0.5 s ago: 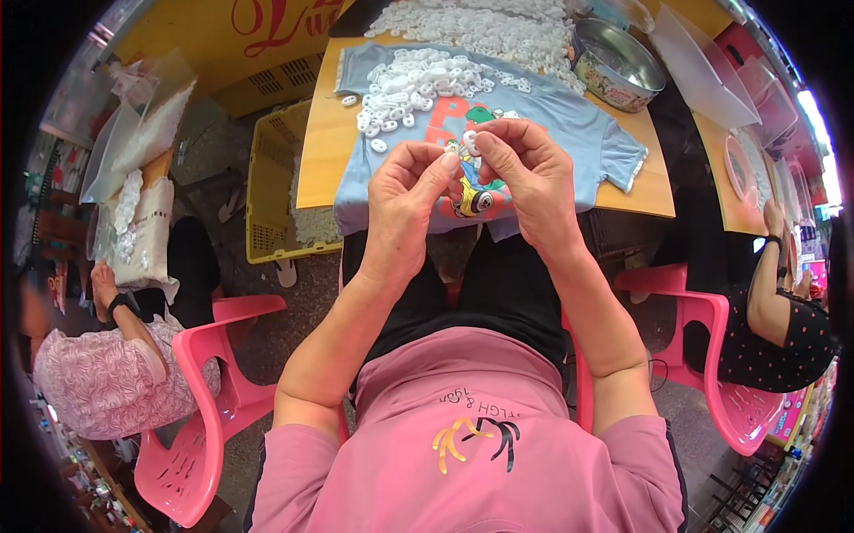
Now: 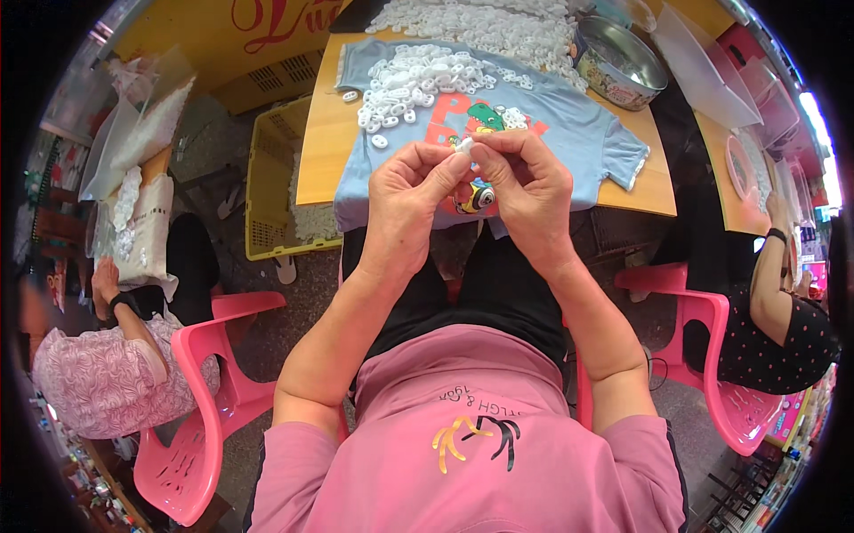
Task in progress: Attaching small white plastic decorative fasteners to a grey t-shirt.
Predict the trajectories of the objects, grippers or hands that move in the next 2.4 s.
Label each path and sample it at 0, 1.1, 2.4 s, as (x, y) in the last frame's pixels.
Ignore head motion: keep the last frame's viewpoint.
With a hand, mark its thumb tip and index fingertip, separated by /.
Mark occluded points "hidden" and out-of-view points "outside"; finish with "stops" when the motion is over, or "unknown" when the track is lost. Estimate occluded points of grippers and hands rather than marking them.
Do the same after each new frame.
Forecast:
small white plastic fastener piece: (462, 148) (391, 167) hidden
small white plastic fastener insert: (467, 143) (392, 167) hidden
left hand: (459, 158)/(460, 159) (388, 176)/(423, 162) (414, 88)/(421, 75)
right hand: (477, 154)/(478, 142) (407, 170)/(414, 122) (490, 83)/(492, 76)

